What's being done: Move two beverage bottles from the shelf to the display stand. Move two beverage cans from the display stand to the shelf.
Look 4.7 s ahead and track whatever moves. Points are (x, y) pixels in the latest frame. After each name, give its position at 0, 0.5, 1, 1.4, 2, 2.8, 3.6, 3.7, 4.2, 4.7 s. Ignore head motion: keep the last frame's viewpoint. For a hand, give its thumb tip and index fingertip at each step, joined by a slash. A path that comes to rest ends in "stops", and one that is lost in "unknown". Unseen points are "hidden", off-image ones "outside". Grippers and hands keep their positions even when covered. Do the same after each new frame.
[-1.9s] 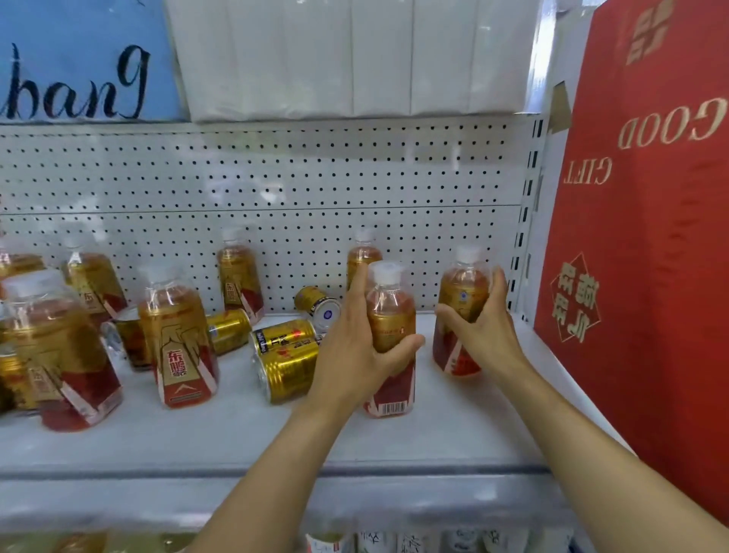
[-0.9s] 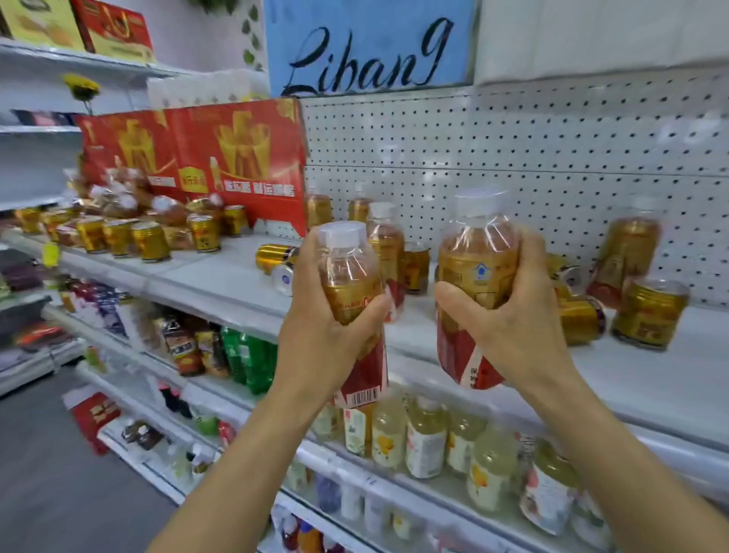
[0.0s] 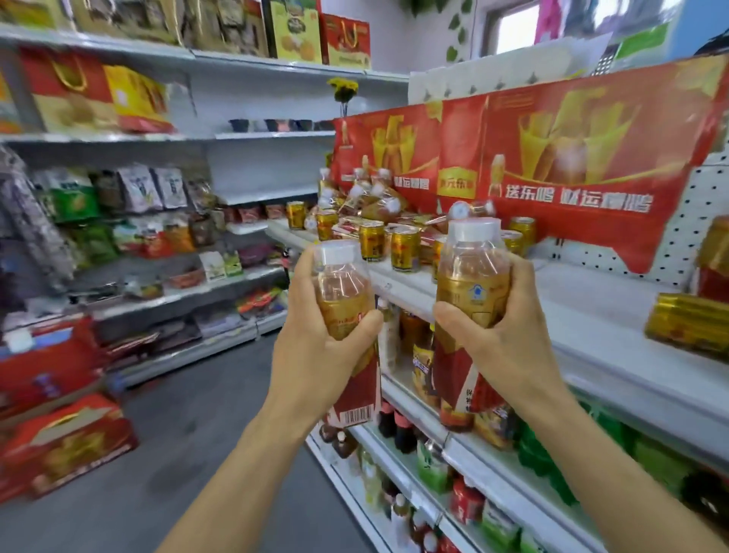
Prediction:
gold and red drink bottle: (346, 334) (266, 247) (228, 212) (254, 198) (304, 194) (317, 197) (321, 188) stops
gold and red drink bottle: (470, 319) (331, 234) (274, 207) (275, 189) (279, 176) (288, 197) stops
left hand: (382, 312)/(310, 242) (284, 232)/(246, 193) (235, 200)/(219, 174) (256, 186)/(244, 164) (295, 183)/(296, 165) (300, 191)/(301, 170) (260, 196)/(267, 181) (270, 206)/(277, 187) (294, 213)/(295, 192) (294, 209)/(298, 193)
right hand: (434, 306)/(481, 256) (308, 227)/(333, 199) (258, 198)/(276, 183) (263, 181)/(276, 170) (271, 166)/(281, 159) (279, 192)/(289, 180) (277, 201)/(286, 190) (287, 205)/(297, 195) (315, 209)/(334, 206) (316, 205)/(335, 205)

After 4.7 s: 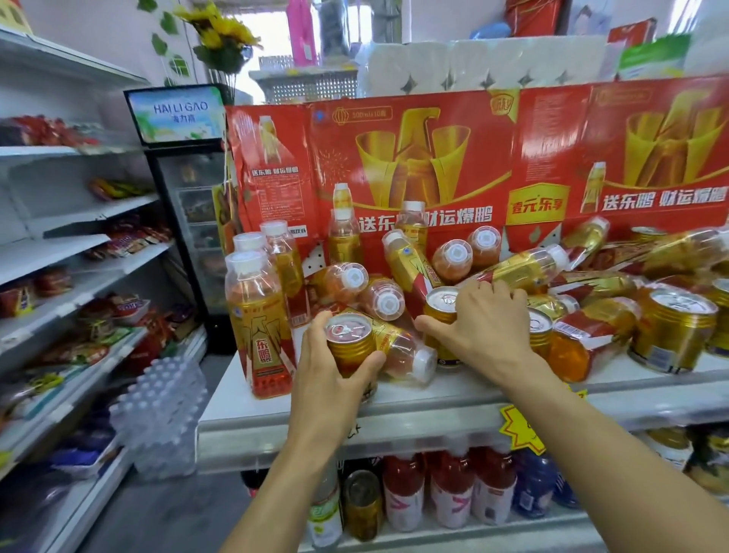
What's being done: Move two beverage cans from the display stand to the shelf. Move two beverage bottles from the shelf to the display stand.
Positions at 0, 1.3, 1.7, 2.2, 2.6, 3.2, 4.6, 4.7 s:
gold Red Bull can: (351, 353) outside outside outside outside outside outside outside
gold Red Bull can: (445, 325) outside outside outside outside outside outside outside
left hand: (385, 352)/(334, 304) outside outside outside outside outside outside outside
right hand: (416, 314)/(469, 296) outside outside outside outside outside outside outside

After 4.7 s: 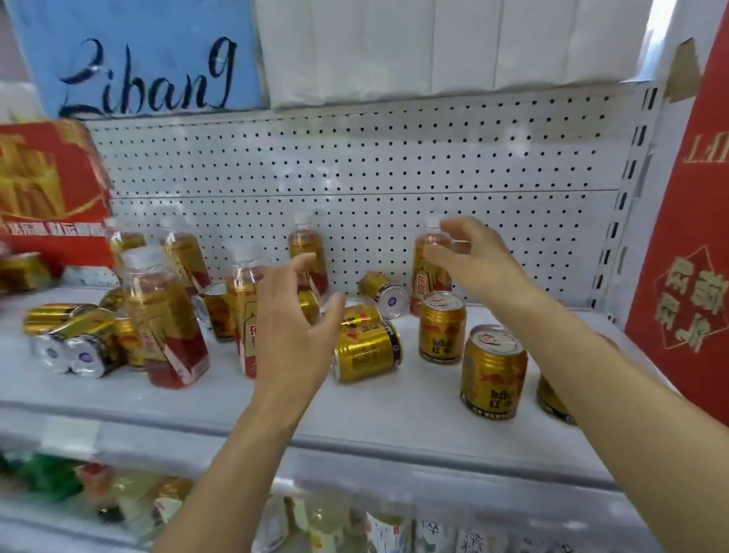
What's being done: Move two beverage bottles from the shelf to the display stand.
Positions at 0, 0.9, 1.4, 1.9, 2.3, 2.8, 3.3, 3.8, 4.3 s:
gold and red drink bottle: (247, 310) (257, 310) (232, 289) (5, 490) outside outside outside outside outside
gold and red drink bottle: (432, 265) (424, 258) (357, 221) (146, 423) outside outside outside outside outside
left hand: (343, 292)/(316, 254) (281, 286)/(243, 264) (260, 265)/(223, 238) (38, 432)/outside outside outside outside outside outside
right hand: (425, 244)/(439, 218) (399, 249)/(428, 232) (327, 208)/(365, 177) (74, 400)/(143, 336) outside outside outside outside outside

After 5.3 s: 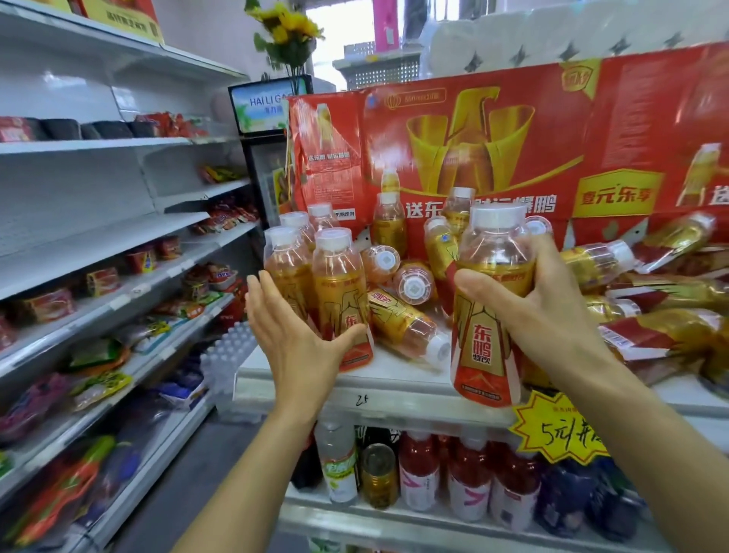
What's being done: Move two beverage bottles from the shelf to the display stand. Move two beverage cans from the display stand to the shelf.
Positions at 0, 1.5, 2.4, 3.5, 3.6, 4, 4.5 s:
gold and red drink bottle: (287, 283) (274, 286) (302, 289) hidden hidden hidden hidden
gold and red drink bottle: (341, 299) (314, 288) (314, 288) hidden hidden hidden hidden
gold and red drink bottle: (491, 304) (349, 305) (373, 306) hidden hidden hidden hidden
gold Red Bull can: (546, 345) (546, 345) (546, 345) outside outside outside hidden
left hand: (368, 322)/(262, 268) (294, 310)/(271, 273) (568, 372)/(538, 301) outside outside unknown
right hand: (464, 270)/(496, 240) (325, 294)/(358, 249) (623, 381)/(629, 335) outside outside unknown

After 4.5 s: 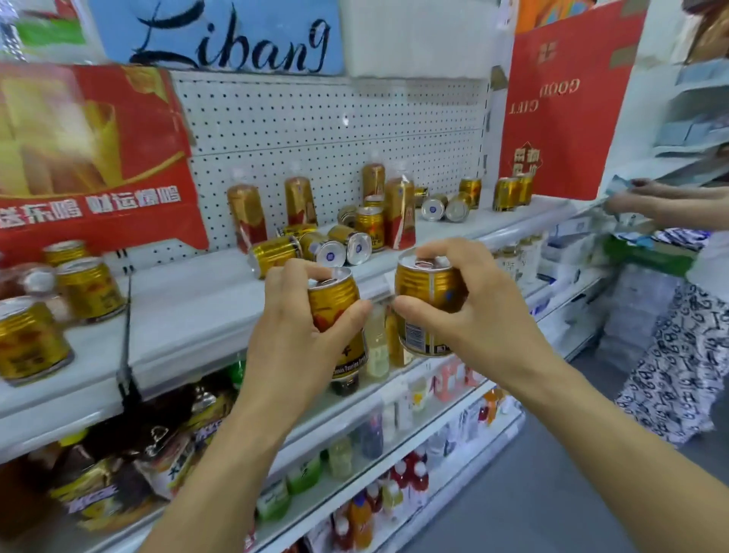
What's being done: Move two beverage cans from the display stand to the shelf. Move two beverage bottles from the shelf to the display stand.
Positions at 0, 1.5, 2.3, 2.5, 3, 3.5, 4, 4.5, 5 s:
gold Red Bull can: (335, 323) (458, 212) (456, 213) (456, 213) (456, 213) (456, 213) (456, 213) (456, 213) hidden
gold Red Bull can: (428, 303) (479, 210) (478, 214) (478, 214) (478, 214) (478, 214) (478, 214) hidden hidden
gold and red drink bottle: (400, 208) (400, 208) (405, 203) (395, 208) (389, 178) (386, 183) (456, 171) (481, 243) (223, 485)
gold and red drink bottle: (374, 180) (374, 180) (374, 180) (374, 180) (376, 182) (382, 174) (455, 136) (475, 198) (284, 315)
left hand: (371, 297)/(331, 272) (471, 201)/(452, 194) (429, 186)/(399, 167) (413, 184)/(386, 167) (407, 149)/(372, 142) (390, 158)/(369, 146) (461, 145)/(433, 130) (473, 204)/(449, 190) (198, 389)/(19, 407)
right hand: (398, 300)/(416, 256) (481, 205)/(474, 187) (457, 166)/(444, 151) (427, 161)/(417, 154) (375, 175)/(378, 164) (377, 170)/(378, 157) (454, 134)/(448, 116) (476, 185)/(457, 167) (243, 296)/(234, 255)

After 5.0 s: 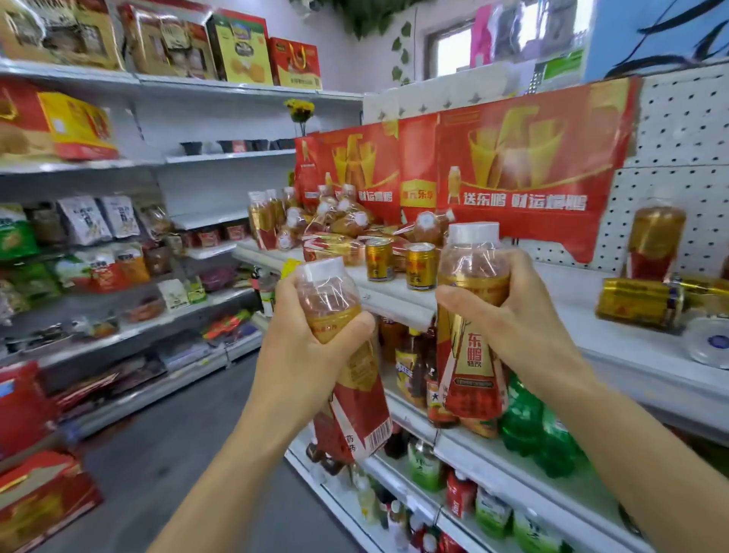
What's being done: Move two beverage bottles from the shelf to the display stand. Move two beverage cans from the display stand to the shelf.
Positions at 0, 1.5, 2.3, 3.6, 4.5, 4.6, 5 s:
gold and red drink bottle: (344, 359) (287, 225) (286, 225) (288, 230) (288, 230) (288, 230) hidden
gold and red drink bottle: (473, 322) (331, 232) (350, 237) (351, 243) stops
gold Red Bull can: (380, 259) (380, 259) (380, 259) (380, 259) (387, 250) (388, 245) (446, 254)
gold Red Bull can: (421, 266) (421, 266) (421, 266) (421, 266) (433, 265) (436, 264) (516, 288)
left hand: (368, 310)/(321, 268) (296, 215)/(284, 197) (294, 218)/(281, 196) (326, 245)/(321, 221) (388, 245)/(387, 220) (391, 240)/(389, 219) (449, 243)/(452, 225)
right hand: (441, 285)/(473, 258) (311, 215)/(333, 205) (333, 223)/(349, 212) (353, 244)/(357, 234) (401, 249)/(433, 226) (402, 245)/(435, 223) (473, 256)/(522, 229)

